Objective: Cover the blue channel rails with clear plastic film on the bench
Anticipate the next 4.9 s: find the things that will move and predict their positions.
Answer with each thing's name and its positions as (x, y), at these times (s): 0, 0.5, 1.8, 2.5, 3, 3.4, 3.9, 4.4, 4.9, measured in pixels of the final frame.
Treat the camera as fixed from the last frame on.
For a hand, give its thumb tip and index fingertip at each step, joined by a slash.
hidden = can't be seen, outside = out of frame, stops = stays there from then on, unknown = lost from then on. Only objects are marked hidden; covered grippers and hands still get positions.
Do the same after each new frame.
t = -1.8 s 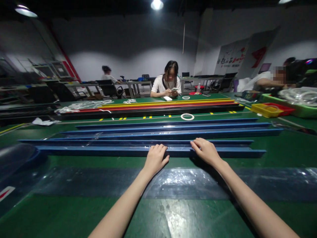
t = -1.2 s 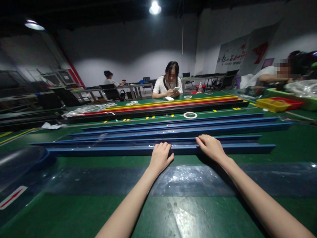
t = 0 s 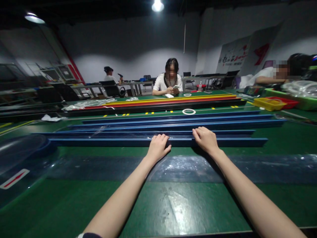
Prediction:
blue channel rail: (153, 140) (153, 141) (154, 141) (160, 140) (162, 140) (164, 141) stops
clear plastic film sleeve: (144, 136) (144, 137) (144, 136) (149, 136) (157, 137) (160, 138) (162, 139) stops
left hand: (170, 145)/(169, 140) (171, 145)/(169, 140) (172, 144)/(167, 141) (171, 142)/(168, 138) (169, 142)/(162, 141) (168, 143)/(162, 141) (168, 143)/(163, 141) stops
right hand: (194, 131)/(196, 137) (189, 129)/(192, 136) (189, 132)/(191, 138) (199, 128)/(201, 136) (206, 130)/(208, 137) (203, 133)/(207, 139) (202, 134)/(205, 139) (198, 135)/(199, 138) (198, 135)/(200, 139)

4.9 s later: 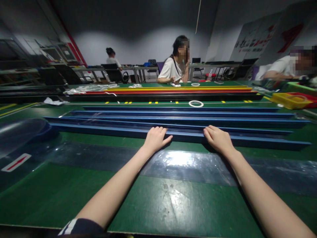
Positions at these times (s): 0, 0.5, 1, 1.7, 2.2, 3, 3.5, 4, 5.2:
blue channel rail: (169, 134) (171, 134) (180, 136) (181, 136) (182, 136) (182, 135) (188, 135) (188, 137) (191, 137)
clear plastic film sleeve: (166, 131) (168, 131) (175, 132) (176, 132) (177, 133) (177, 132) (183, 132) stops
left hand: (172, 136)/(167, 132) (171, 136)/(166, 133) (170, 134)/(166, 132) (171, 136)/(164, 136) (171, 135)/(164, 137) (170, 136)/(165, 136) (171, 137)/(166, 134) (171, 137)/(165, 137) (171, 137)/(164, 138)
right hand: (205, 131)/(206, 135) (198, 128)/(200, 134) (226, 130)/(226, 136) (209, 128)/(213, 135) (195, 132)/(197, 137) (196, 129)/(198, 134) (216, 130)/(220, 137) (222, 131)/(226, 137) (193, 130)/(198, 136)

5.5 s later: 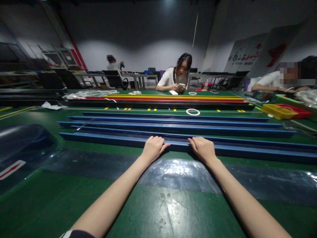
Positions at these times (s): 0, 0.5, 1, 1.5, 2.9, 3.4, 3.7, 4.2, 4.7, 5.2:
blue channel rail: (187, 145) (188, 145) (195, 145) (197, 146) (197, 146) (196, 145) (195, 145) (199, 146) stops
clear plastic film sleeve: (181, 141) (182, 142) (191, 142) (192, 143) (192, 143) (192, 143) (190, 143) (196, 143) stops
right hand: (189, 139)/(194, 145) (194, 138)/(196, 144) (216, 139)/(218, 145) (218, 140)/(220, 148) (204, 136)/(206, 142) (186, 138)/(189, 143) (190, 138)/(192, 143) (211, 140)/(213, 146) stops

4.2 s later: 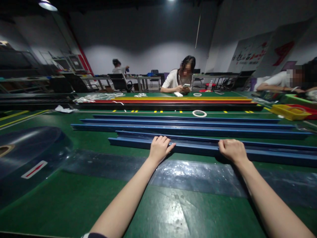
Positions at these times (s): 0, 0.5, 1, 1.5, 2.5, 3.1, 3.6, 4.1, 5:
blue channel rail: (209, 147) (209, 148) (211, 148) (211, 148) (208, 147) (215, 149) (217, 149) (221, 149) (208, 150)
clear plastic film sleeve: (206, 145) (206, 145) (208, 145) (207, 145) (205, 145) (212, 146) (216, 146) (220, 147) (208, 148)
left hand: (175, 144)/(170, 143) (178, 148)/(170, 146) (178, 147)/(168, 148) (178, 146)/(168, 148) (175, 149)/(171, 146) (156, 139)/(150, 146) (143, 136)/(136, 144) (162, 137)/(158, 136) (193, 153)/(185, 139)
right hand: (221, 141)/(223, 147) (222, 141)/(224, 148) (220, 141)/(223, 149) (219, 142)/(222, 149) (199, 140)/(203, 147) (223, 141)/(227, 150) (231, 138)/(233, 143) (235, 137)/(233, 141) (198, 143)/(197, 141)

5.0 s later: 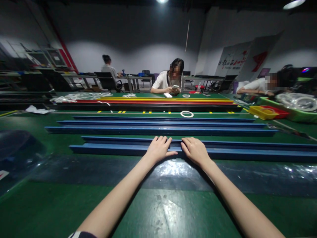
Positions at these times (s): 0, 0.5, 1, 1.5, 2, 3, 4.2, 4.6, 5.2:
blue channel rail: (192, 149) (181, 145) (172, 143) (168, 138) (162, 136) (172, 134) (172, 127) stops
blue channel rail: (164, 121) (164, 121) (164, 121) (164, 121) (164, 121) (164, 121) (170, 101) (170, 99) (172, 84)
clear plastic film sleeve: (192, 147) (181, 143) (172, 141) (168, 137) (162, 134) (172, 133) (172, 127) stops
left hand: (177, 154)/(171, 140) (152, 146)/(151, 134) (139, 141)/(138, 130) (135, 137)/(134, 126) (135, 135)/(134, 126) (137, 135)/(134, 125) (154, 120)/(152, 115) (156, 119)/(151, 117) (159, 114)/(153, 105)
right hand: (182, 144)/(182, 142) (209, 136)/(208, 138) (200, 133)/(199, 139) (190, 132)/(189, 126) (188, 129)/(188, 125) (186, 130)/(188, 126) (173, 120)/(174, 115) (171, 119)/(176, 118) (181, 115)/(185, 107)

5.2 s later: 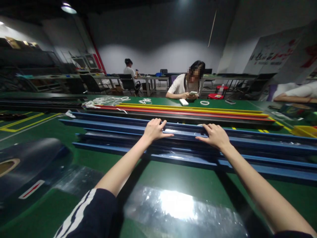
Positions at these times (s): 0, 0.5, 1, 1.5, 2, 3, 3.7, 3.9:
blue channel rail: (191, 157) (191, 157) (198, 163) (199, 164) (196, 157) (184, 149) (178, 152) (178, 152)
blue channel rail: (187, 134) (202, 187) (202, 195) (200, 192) (193, 176) (168, 157) (157, 164) (151, 164)
blue channel rail: (191, 145) (191, 145) (196, 149) (196, 151) (194, 145) (186, 140) (179, 141) (179, 141)
left hand: (172, 135)/(166, 122) (189, 172)/(177, 152) (190, 182)/(178, 162) (183, 182)/(176, 159) (181, 172)/(175, 149) (146, 156)/(146, 139) (158, 148)/(161, 146) (177, 154)/(177, 150)
right hand: (196, 137)/(202, 125) (219, 171)/(223, 157) (218, 181)/(223, 167) (214, 185)/(217, 166) (208, 173)/(209, 153) (167, 159)/(173, 143) (160, 153)/(160, 143) (191, 151)/(188, 148)

